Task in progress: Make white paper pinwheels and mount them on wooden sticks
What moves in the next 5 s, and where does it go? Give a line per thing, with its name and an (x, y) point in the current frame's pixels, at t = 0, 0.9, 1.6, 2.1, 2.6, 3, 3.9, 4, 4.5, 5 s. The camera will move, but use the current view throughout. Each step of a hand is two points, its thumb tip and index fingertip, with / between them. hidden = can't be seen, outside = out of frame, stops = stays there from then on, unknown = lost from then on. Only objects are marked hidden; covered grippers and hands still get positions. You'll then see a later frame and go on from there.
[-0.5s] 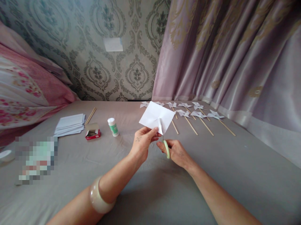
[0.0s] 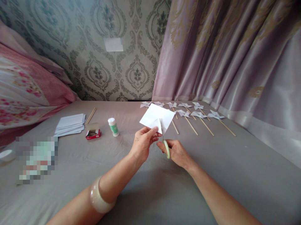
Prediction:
white paper square: (157, 117) (156, 118) (154, 119) (164, 127) (162, 118) (150, 113) (154, 116) stops
green-handled scissors: (164, 140) (164, 140) (183, 126) (182, 127) (185, 127) (164, 141) stops
left hand: (160, 128)/(157, 131) (157, 129)/(157, 129) (151, 125)/(148, 124) (158, 126)/(155, 126) (163, 132)/(159, 135) (156, 123)/(151, 125) (159, 127)/(156, 130) stops
right hand: (156, 144)/(165, 152) (156, 144)/(164, 153) (172, 129)/(176, 139) (171, 132)/(175, 138) (173, 129)/(175, 137) (160, 144)/(163, 155) (156, 147)/(167, 154) stops

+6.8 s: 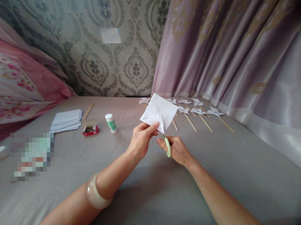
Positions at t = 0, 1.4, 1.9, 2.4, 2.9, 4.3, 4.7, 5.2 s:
white paper square: (159, 112) (158, 112) (158, 117) (163, 126) (165, 121) (151, 109) stops
green-handled scissors: (165, 137) (164, 139) (189, 122) (186, 124) (188, 125) (161, 141) stops
left hand: (161, 124)/(158, 124) (159, 121)/(155, 122) (153, 123)/(153, 120) (158, 127)/(158, 123) (160, 124)/(159, 125) (155, 121)/(152, 122) (156, 122)/(154, 124) (157, 123)/(154, 124)
right hand: (156, 141)/(166, 149) (155, 143)/(164, 150) (179, 122)/(174, 129) (173, 128)/(176, 133) (174, 127)/(178, 132) (157, 144)/(160, 154) stops

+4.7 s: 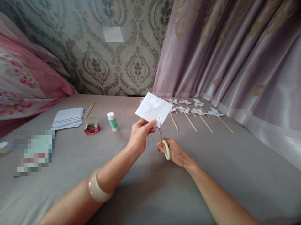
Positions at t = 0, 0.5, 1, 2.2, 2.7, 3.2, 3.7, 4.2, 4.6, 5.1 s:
white paper square: (154, 109) (154, 109) (154, 108) (158, 110) (162, 113) (161, 112) stops
left hand: (158, 121)/(155, 123) (158, 122)/(155, 123) (158, 121)/(155, 122) (161, 123)/(159, 124) (165, 126)/(162, 127) (164, 125)/(162, 127) (164, 125)/(161, 127) (164, 125)/(161, 127) (164, 125)/(160, 128) (161, 122)/(158, 124)
right hand: (157, 141)/(161, 152) (156, 142)/(162, 153) (154, 143)/(162, 152) (155, 141)/(165, 149) (157, 139)/(164, 147) (157, 139)/(164, 148) (157, 139)/(165, 148) (157, 138)/(166, 148) (157, 138)/(166, 148) (154, 142)/(162, 150)

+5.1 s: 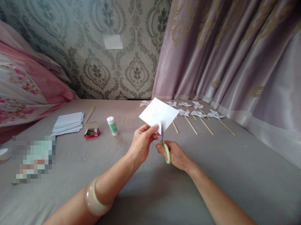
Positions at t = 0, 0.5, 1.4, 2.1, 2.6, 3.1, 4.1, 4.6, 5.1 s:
white paper square: (159, 115) (157, 117) (166, 125) (160, 117) (153, 110) (155, 112) (154, 114) stops
green-handled scissors: (163, 142) (185, 128) (187, 128) (183, 128) (163, 143) (162, 143) (161, 144) stops
left hand: (160, 126)/(158, 128) (153, 126)/(153, 125) (162, 129)/(159, 128) (163, 130)/(160, 129) (157, 124)/(154, 125) (158, 126)/(156, 126) (157, 127)/(155, 128) stops
right hand: (154, 146)/(162, 154) (175, 127)/(174, 138) (174, 130)/(176, 135) (172, 129)/(175, 138) (159, 145)/(160, 156) (157, 146)/(162, 156) (153, 148)/(162, 156) stops

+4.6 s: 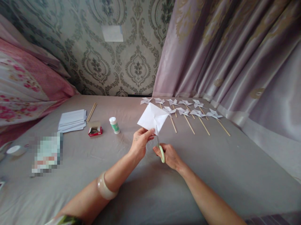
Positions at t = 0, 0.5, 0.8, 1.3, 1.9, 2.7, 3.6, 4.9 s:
white paper square: (153, 118) (153, 118) (153, 118) (155, 120) (160, 122) (158, 122) (157, 123) (150, 123)
green-handled scissors: (159, 144) (159, 144) (159, 143) (160, 143) (163, 142) (163, 142) (162, 141) (207, 157)
left hand: (156, 129)/(154, 131) (156, 129)/(154, 130) (156, 129)/(154, 131) (158, 131)/(156, 132) (161, 134)/(159, 135) (160, 134)/(160, 135) (160, 134)/(159, 135) (150, 130)/(149, 130)
right hand: (152, 148)/(160, 156) (152, 148)/(160, 155) (152, 147)/(161, 155) (152, 147)/(161, 154) (155, 145)/(159, 152) (155, 144)/(162, 153) (155, 144)/(161, 153) (199, 159)/(214, 171)

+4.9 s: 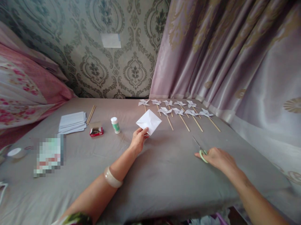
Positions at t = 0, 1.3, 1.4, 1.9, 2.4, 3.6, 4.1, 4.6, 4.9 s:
white paper square: (149, 122) (154, 139) (154, 139) (154, 139) (156, 141) stops
green-handled scissors: (201, 150) (210, 157) stops
green and white glue stick: (116, 125) (116, 125) (116, 125) (116, 125) (116, 125) (130, 129) (150, 133) (155, 134) (157, 135)
left hand: (150, 128)/(149, 129) (145, 135)/(150, 138) (145, 135)/(149, 138) (143, 138)/(148, 135) (130, 142)/(131, 144) (130, 131)/(131, 125) (145, 136)/(148, 130) (150, 138)/(153, 132) (152, 139)/(154, 133)

